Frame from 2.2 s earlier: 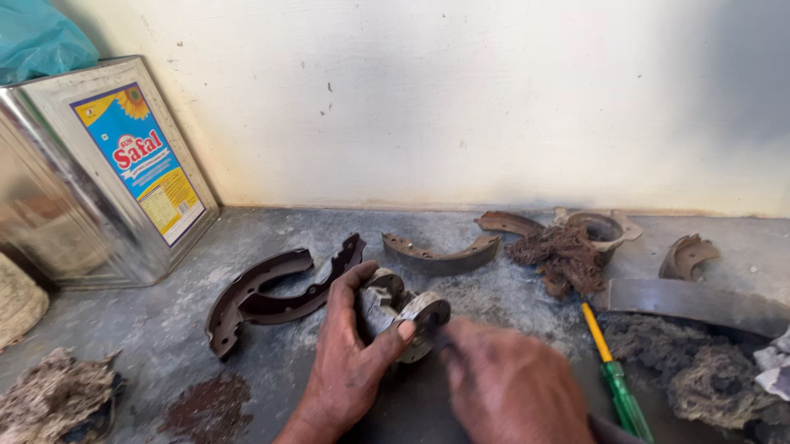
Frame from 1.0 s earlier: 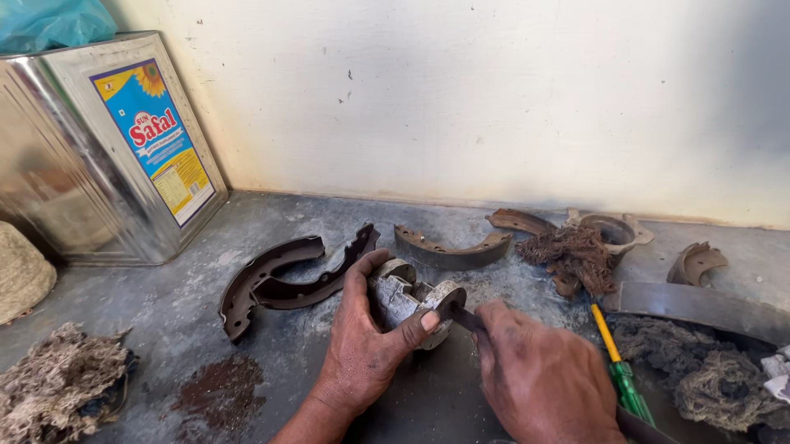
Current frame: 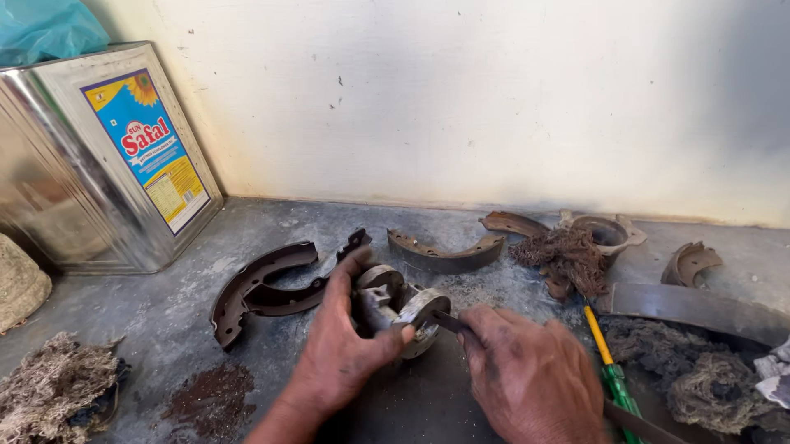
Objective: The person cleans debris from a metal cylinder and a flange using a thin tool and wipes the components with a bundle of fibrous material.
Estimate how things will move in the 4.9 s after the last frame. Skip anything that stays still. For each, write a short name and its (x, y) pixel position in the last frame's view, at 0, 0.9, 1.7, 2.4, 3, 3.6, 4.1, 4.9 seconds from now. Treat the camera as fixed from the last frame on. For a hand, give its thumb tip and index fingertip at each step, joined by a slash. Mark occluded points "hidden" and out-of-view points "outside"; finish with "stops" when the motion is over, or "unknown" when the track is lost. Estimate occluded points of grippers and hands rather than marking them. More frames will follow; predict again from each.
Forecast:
thin flat metal scraper blade: (449, 323) (449, 326) (444, 335) (445, 340) (445, 331) (452, 338) (446, 343) (455, 325)
left hand: (409, 340)/(363, 251) (419, 354)/(365, 258) (416, 354)/(370, 252) (415, 357)/(369, 260) (418, 354)/(367, 256) (417, 357)/(370, 254) (424, 358)/(371, 258) (421, 350)/(370, 258)
right hand: (466, 345)/(466, 330) (461, 341)/(462, 325) (459, 350)/(457, 346) (452, 351)/(452, 340) (458, 346)/(457, 340) (470, 360)/(466, 358) (445, 356)/(446, 356) (465, 344)/(464, 327)

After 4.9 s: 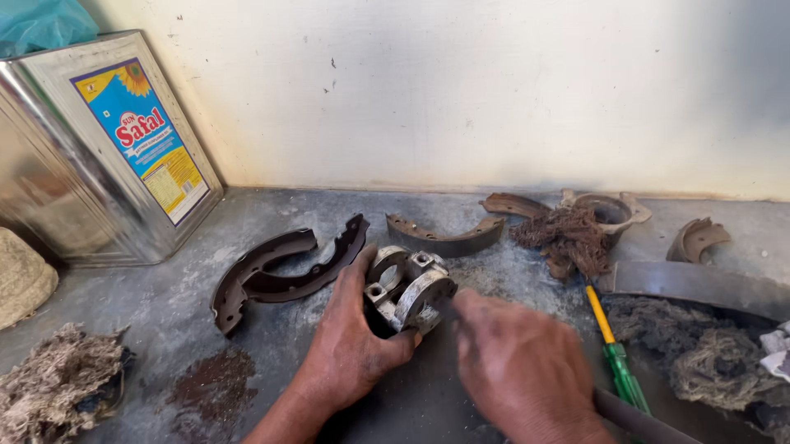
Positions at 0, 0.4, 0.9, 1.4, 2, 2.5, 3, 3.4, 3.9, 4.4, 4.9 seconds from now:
thin flat metal scraper blade: (452, 313) (448, 312) (442, 323) (442, 327) (447, 324) (465, 316) (460, 311) (453, 324) stops
left hand: (418, 340)/(365, 248) (419, 339)/(365, 247) (417, 340)/(365, 243) (416, 348)/(367, 248) (418, 349)/(367, 249) (430, 321)/(363, 256) (433, 354)/(373, 262) (433, 355)/(362, 267) stops
right hand: (462, 333)/(461, 315) (466, 326)/(462, 310) (442, 330)/(447, 318) (446, 339)/(449, 335) (468, 349)/(470, 349) (477, 334)/(479, 310) (480, 329)/(470, 309) (471, 344)/(465, 328) (477, 339)/(479, 316) (475, 343)/(480, 327) (474, 338)/(467, 323)

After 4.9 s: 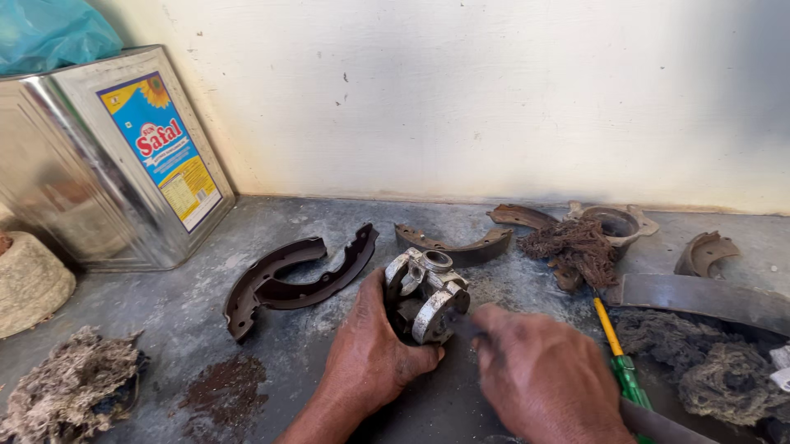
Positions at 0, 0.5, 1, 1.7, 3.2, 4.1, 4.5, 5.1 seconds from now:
right hand: (485, 345)/(477, 331) (480, 350)/(481, 334) (473, 344)/(472, 327) (463, 345)/(467, 325) (478, 351)/(469, 340) (492, 338)/(493, 326) (490, 333)/(483, 323) (474, 349)/(469, 344)

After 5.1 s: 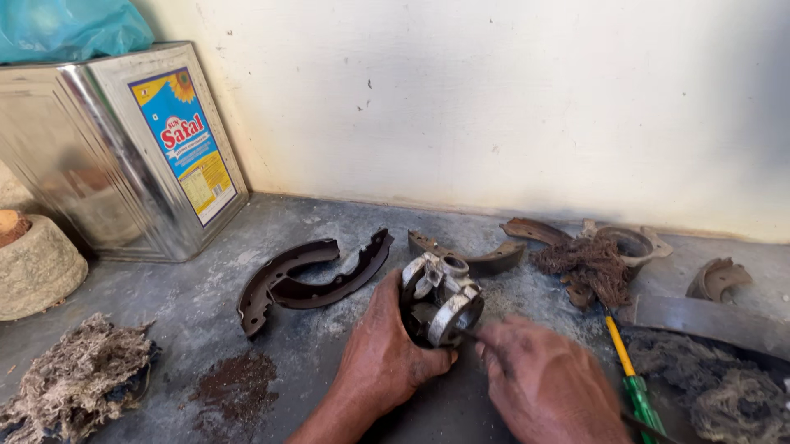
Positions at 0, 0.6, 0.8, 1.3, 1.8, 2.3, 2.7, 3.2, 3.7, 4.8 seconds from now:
left hand: (452, 362)/(397, 267) (450, 362)/(396, 268) (453, 368)/(395, 261) (484, 306)/(414, 268) (468, 312)/(406, 264) (474, 319)/(430, 254) (465, 309)/(401, 256) (458, 361)/(408, 257) (447, 364)/(397, 256) (448, 365)/(402, 256)
right hand: (488, 357)/(483, 352) (497, 345)/(500, 334) (494, 348)/(491, 342) (497, 359)/(494, 348) (496, 352)/(490, 338) (493, 355)/(491, 347) (496, 348)/(497, 342) (500, 360)/(498, 343) (494, 348)/(493, 326) (485, 360)/(483, 341)

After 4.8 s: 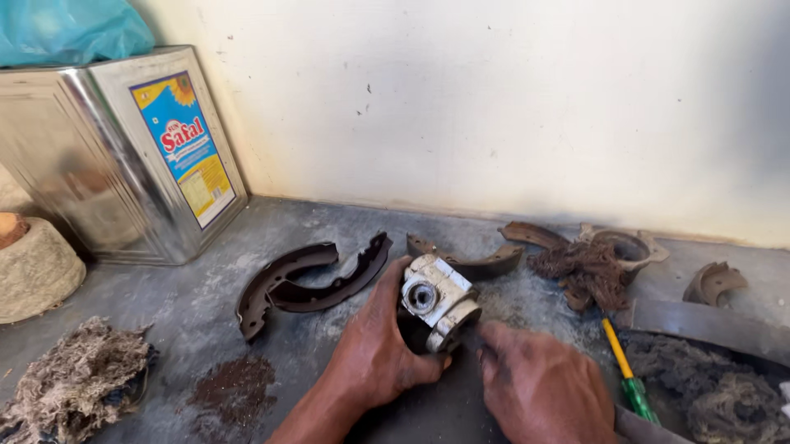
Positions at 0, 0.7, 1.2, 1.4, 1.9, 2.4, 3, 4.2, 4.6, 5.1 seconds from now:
silver metal cylinder housing: (438, 302) (443, 294) (441, 297) (441, 296) (438, 298) (438, 294) (441, 292) (443, 288) (445, 285) (449, 291)
left hand: (447, 363)/(401, 254) (444, 357)/(402, 253) (445, 354)/(402, 252) (448, 354)/(403, 251) (444, 356)/(401, 252) (444, 355)/(399, 248) (450, 349)/(401, 242) (449, 352)/(395, 235) (447, 353)/(402, 236) (458, 353)/(409, 242)
right hand: (484, 358)/(481, 338) (492, 350)/(492, 333) (492, 350)/(494, 328) (491, 345)/(495, 324) (492, 346)/(486, 322) (490, 352)/(486, 325) (482, 350)/(479, 319) (478, 352)/(480, 329) (488, 355)/(484, 343) (481, 350)/(477, 332)

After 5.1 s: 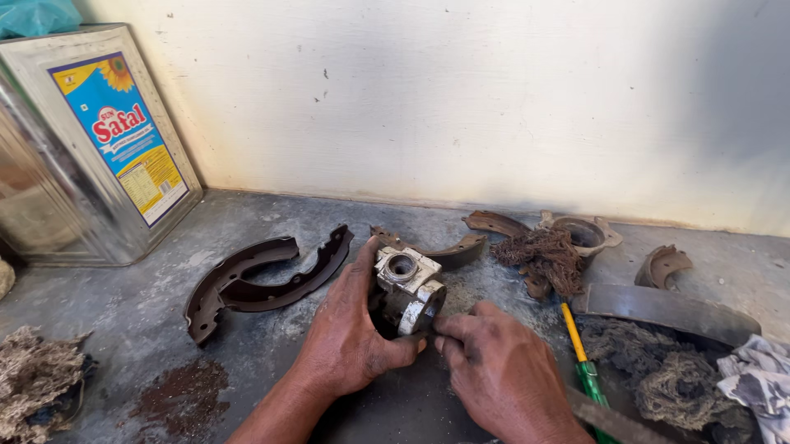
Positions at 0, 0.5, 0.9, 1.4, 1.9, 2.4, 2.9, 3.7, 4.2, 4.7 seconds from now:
thin flat metal scraper blade: (431, 331) (439, 329) (435, 334) (438, 334) (429, 338) (460, 325) (443, 321) stops
right hand: (442, 346)/(438, 328) (454, 351)/(449, 334) (445, 353)/(447, 342) (454, 352)/(452, 341) (424, 340)/(428, 318) (474, 338)/(474, 329) (455, 338)/(453, 320) (450, 336)/(443, 323) (456, 333)/(454, 323) (460, 340)/(448, 330)

